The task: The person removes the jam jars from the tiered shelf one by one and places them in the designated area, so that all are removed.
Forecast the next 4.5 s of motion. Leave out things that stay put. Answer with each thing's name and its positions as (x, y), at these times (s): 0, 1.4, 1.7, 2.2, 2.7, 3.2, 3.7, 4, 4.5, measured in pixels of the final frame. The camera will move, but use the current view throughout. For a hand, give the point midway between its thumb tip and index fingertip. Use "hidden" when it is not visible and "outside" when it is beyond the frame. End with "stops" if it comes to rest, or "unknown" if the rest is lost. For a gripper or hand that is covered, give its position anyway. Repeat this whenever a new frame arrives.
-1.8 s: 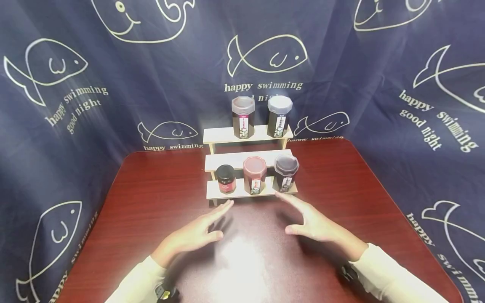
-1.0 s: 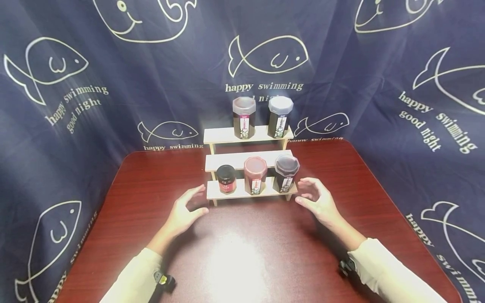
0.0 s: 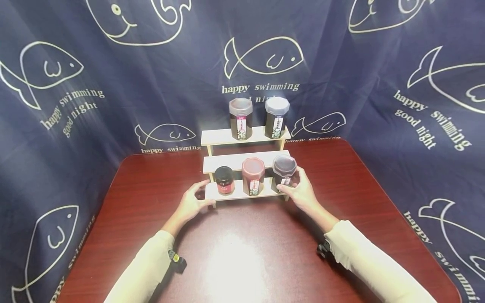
dark jam jar with gray-purple lid: (283, 173) (289, 169) (294, 167) (300, 168) (311, 165) (309, 162) (307, 163) (307, 163) (312, 161)
right hand: (289, 177) (293, 174) (296, 170) (305, 170) (315, 168) (313, 164) (311, 164) (310, 165) (313, 155)

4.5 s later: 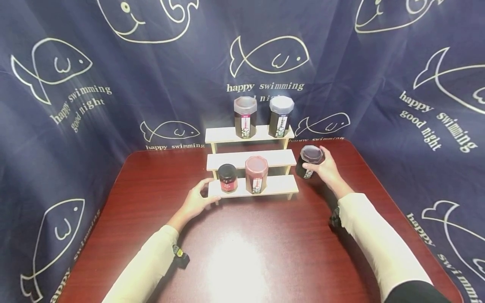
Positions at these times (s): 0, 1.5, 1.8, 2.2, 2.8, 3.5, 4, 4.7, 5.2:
dark jam jar with pale blue lid: (280, 116) (280, 115) (280, 115) (281, 114) (281, 114) (291, 113) (308, 117) (329, 121) (341, 127)
right hand: (316, 155) (286, 119) (283, 117) (284, 116) (284, 116) (295, 114) (312, 117) (333, 121) (346, 128)

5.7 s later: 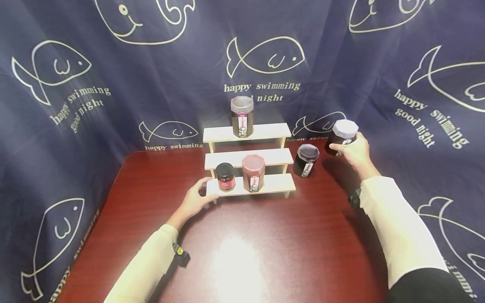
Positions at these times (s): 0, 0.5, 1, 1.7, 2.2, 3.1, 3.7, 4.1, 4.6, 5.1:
dark jam jar with pale blue lid: (342, 136) (337, 147) (336, 155) stops
right hand: (346, 138) (342, 148) (341, 156) (340, 158) (339, 156) (312, 131) (276, 130) (264, 122) (257, 119) (249, 118)

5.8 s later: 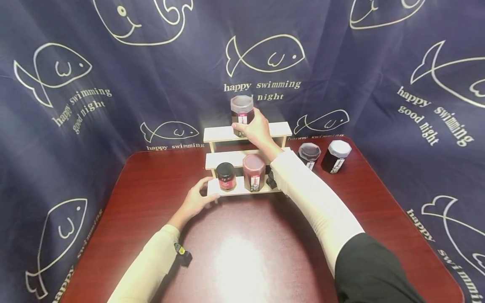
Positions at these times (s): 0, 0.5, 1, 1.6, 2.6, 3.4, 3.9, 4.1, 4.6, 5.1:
dark jam jar with magenta label: (242, 115) (243, 116) (253, 117) (280, 133) (317, 171) (318, 184) stops
right hand: (246, 115) (247, 115) (255, 117) (283, 134) (322, 171) (323, 185) (323, 184) (322, 184) (323, 184) (319, 169)

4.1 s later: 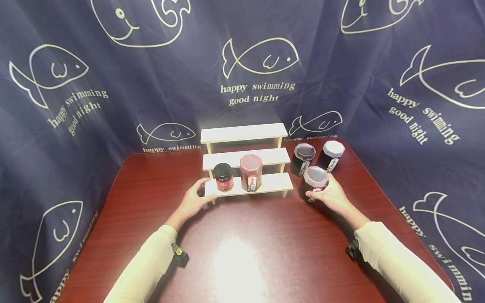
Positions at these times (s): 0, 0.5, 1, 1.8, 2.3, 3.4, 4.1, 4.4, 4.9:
right hand: (317, 183) (318, 184) (314, 169) (277, 169) (264, 175) (253, 173) stops

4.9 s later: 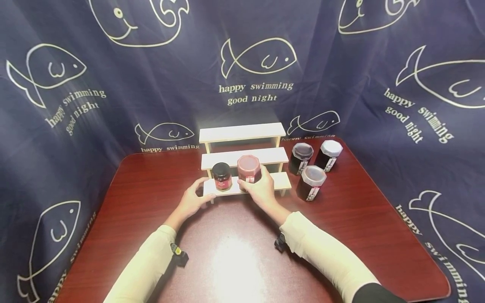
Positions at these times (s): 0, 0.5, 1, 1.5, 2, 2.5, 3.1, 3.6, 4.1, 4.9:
red jam jar with pink lid: (249, 172) (249, 171) (249, 171) (251, 171) (250, 171) (253, 172) (254, 172) (256, 171) (268, 168) (301, 154)
right hand: (250, 174) (250, 172) (251, 173) (252, 172) (252, 172) (254, 173) (255, 173) (258, 172) (270, 167) (302, 155)

